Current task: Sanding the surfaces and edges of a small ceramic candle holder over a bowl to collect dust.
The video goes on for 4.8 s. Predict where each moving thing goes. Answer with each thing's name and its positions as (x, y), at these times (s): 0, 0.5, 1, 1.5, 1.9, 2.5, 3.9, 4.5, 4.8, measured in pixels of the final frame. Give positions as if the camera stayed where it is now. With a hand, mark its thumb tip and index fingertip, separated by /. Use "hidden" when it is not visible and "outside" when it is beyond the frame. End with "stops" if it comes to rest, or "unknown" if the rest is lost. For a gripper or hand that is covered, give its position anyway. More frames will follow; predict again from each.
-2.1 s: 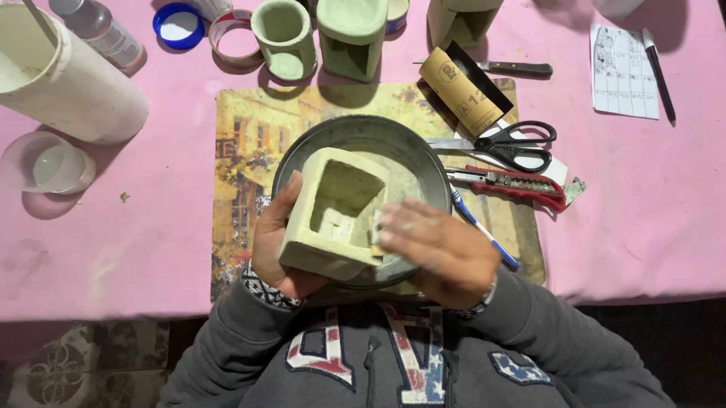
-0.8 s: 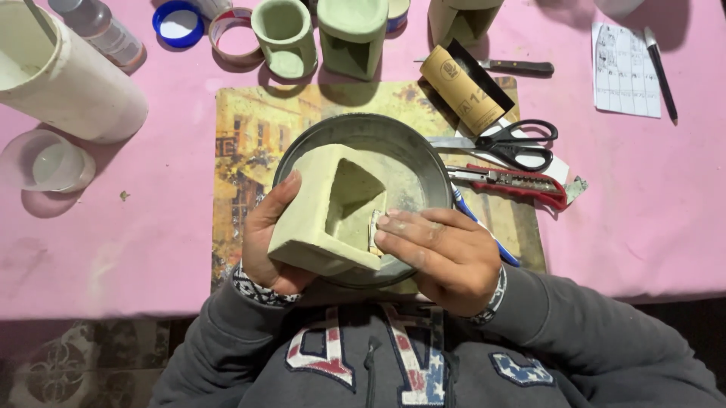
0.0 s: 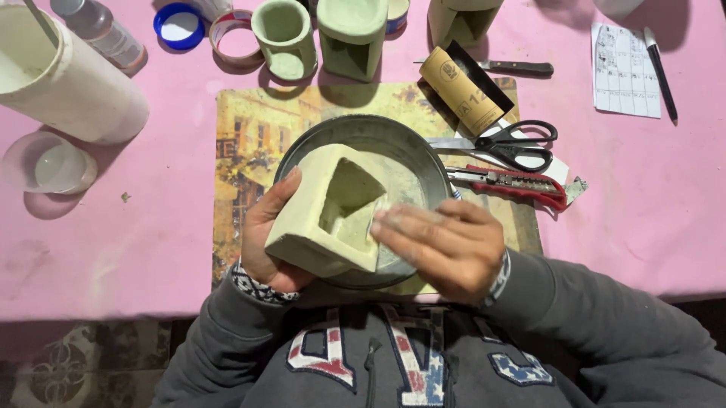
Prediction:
small folded piece of sandpaper: (377, 226) (381, 222) (378, 207) (378, 228) (422, 190) (415, 210) (375, 241) (376, 246) (383, 233)
left hand: (291, 171)/(341, 170) (298, 171)/(344, 168) (293, 165)/(347, 163) (294, 169)/(344, 169) (282, 169)/(329, 164) (285, 176)/(323, 168) (303, 184)/(337, 175) (299, 179)/(332, 170) (294, 181)/(330, 173)
right hand: (408, 234)/(380, 225) (406, 247)/(377, 231) (405, 227)/(380, 208) (405, 256)/(375, 240) (470, 201)/(432, 189) (436, 214)/(418, 186) (391, 246)/(392, 228) (390, 249)/(387, 236) (395, 234)/(393, 221)

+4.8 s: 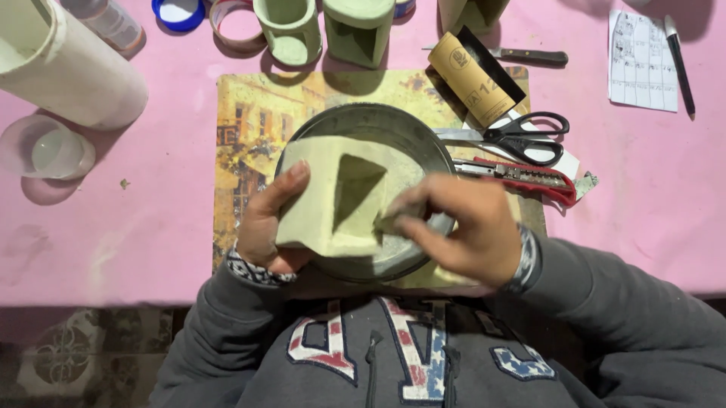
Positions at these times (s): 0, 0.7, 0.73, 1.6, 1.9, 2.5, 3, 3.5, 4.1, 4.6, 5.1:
small folded piece of sandpaper: (388, 222) (411, 195) (411, 195) (421, 185) (396, 188) (378, 209) (380, 207) (380, 208) (373, 226) (372, 232) (371, 236)
left hand: (297, 168)/(335, 161) (284, 165)/(317, 152) (284, 165)/(317, 153) (287, 167)/(321, 157) (294, 165)/(331, 155) (290, 158)/(331, 149) (292, 153)/(336, 150) (295, 152)/(342, 150) (303, 152)/(351, 152) stops
right hand: (400, 223)/(398, 210) (428, 188)/(406, 183) (428, 189)/(406, 185) (417, 192)/(430, 157) (416, 190)/(400, 184) (405, 218)/(380, 206) (408, 207)/(385, 212) (404, 204)/(391, 219) (418, 205)/(395, 238) (406, 218)/(391, 244) (402, 223)/(390, 249)

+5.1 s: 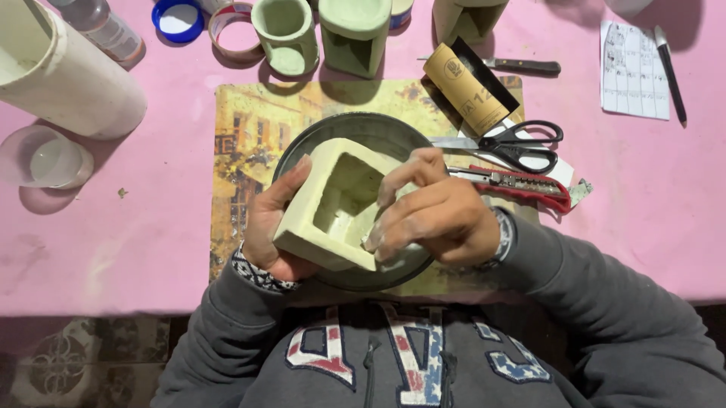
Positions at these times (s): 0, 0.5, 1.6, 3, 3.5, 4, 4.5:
pale green square ceramic candle holder: (336, 205) (315, 205) (323, 212) (322, 216) (330, 216) (338, 229) (338, 222)
left hand: (301, 161)/(349, 163) (265, 188)/(294, 168) (330, 254)/(319, 144) (324, 250)/(327, 148) (334, 251)/(329, 149) (324, 217)/(348, 175) (318, 192)/(360, 192)
right hand: (400, 229)/(389, 255) (408, 241)/(382, 239) (399, 261)/(359, 254) (424, 253)/(375, 264) (421, 253)/(379, 257) (396, 250)/(371, 242) (410, 242)/(374, 236)

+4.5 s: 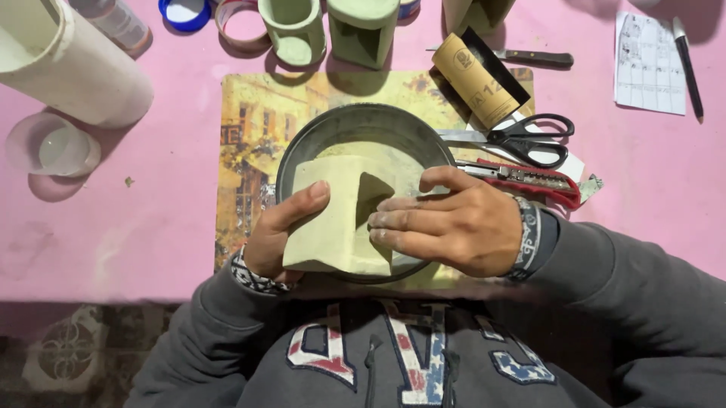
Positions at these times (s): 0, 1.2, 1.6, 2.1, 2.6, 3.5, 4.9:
pale green square ceramic candle holder: (339, 216) (344, 224) (338, 225) (347, 227) (347, 225) (323, 198) (314, 201)
small folded piece of sandpaper: hidden hidden hidden hidden hidden (406, 193) (409, 208)
left hand: (318, 186)/(362, 186) (328, 198)/(365, 184) (322, 199)/(365, 180) (331, 203)/(369, 185) (330, 203)/(368, 178) (269, 183)/(319, 165) (322, 265)/(316, 197)
right hand: (411, 238)/(374, 232) (404, 259)/(373, 246) (411, 255)/(372, 243) (398, 265)/(368, 248) (397, 245)/(377, 234) (459, 195)/(418, 191) (435, 197)/(413, 197)

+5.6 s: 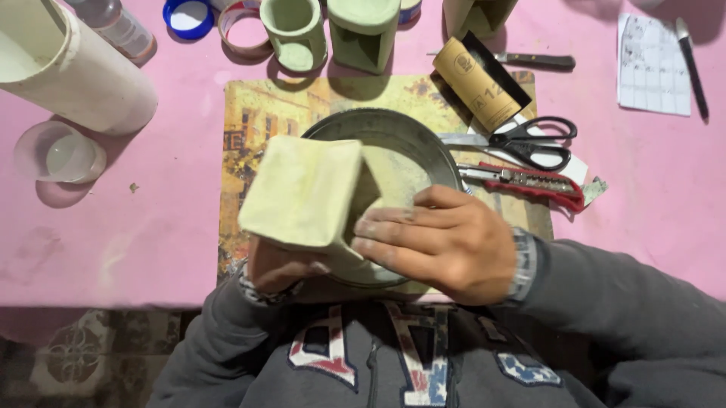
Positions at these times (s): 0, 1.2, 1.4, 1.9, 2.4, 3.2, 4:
pale green square ceramic candle holder: (311, 204) (329, 214) (339, 210) (317, 209) (325, 212) (313, 198) (323, 197)
left hand: (323, 264)/(319, 187) (331, 285)/(339, 197) (346, 281)/(328, 169) (329, 287)/(334, 182) (333, 286)/(339, 208) (321, 267)/(319, 183) (333, 264)/(334, 190)
right hand: (397, 252)/(362, 236) (420, 264)/(383, 247) (401, 268)/(384, 253) (407, 253)/(376, 240) (403, 255)/(371, 254) (422, 225)/(399, 231) (394, 233)/(374, 226)

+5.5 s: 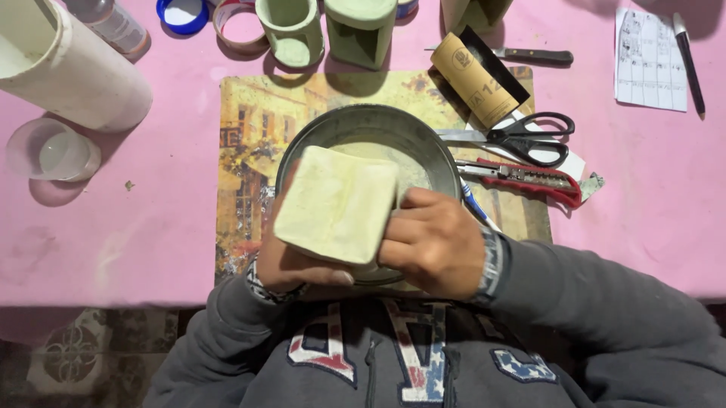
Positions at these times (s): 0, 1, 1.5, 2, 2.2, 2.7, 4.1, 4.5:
pale green square ceramic candle holder: (337, 210) (338, 213) (323, 204) (336, 211) (344, 209) (290, 214) (346, 203) (347, 217)
left hand: (348, 283)/(320, 161) (347, 283)/(336, 176) (334, 273)/(337, 190) (341, 281)/(341, 181) (352, 281)/(344, 174) (284, 227)/(291, 153) (320, 181)/(363, 159) (339, 196)/(373, 165)
right hand: (401, 265)/(383, 257) (391, 269)/(375, 258) (413, 257)/(375, 247) (412, 268)/(382, 257) (394, 269)/(380, 256) (462, 206)/(431, 196) (404, 221)/(382, 200) (404, 234)/(384, 216)

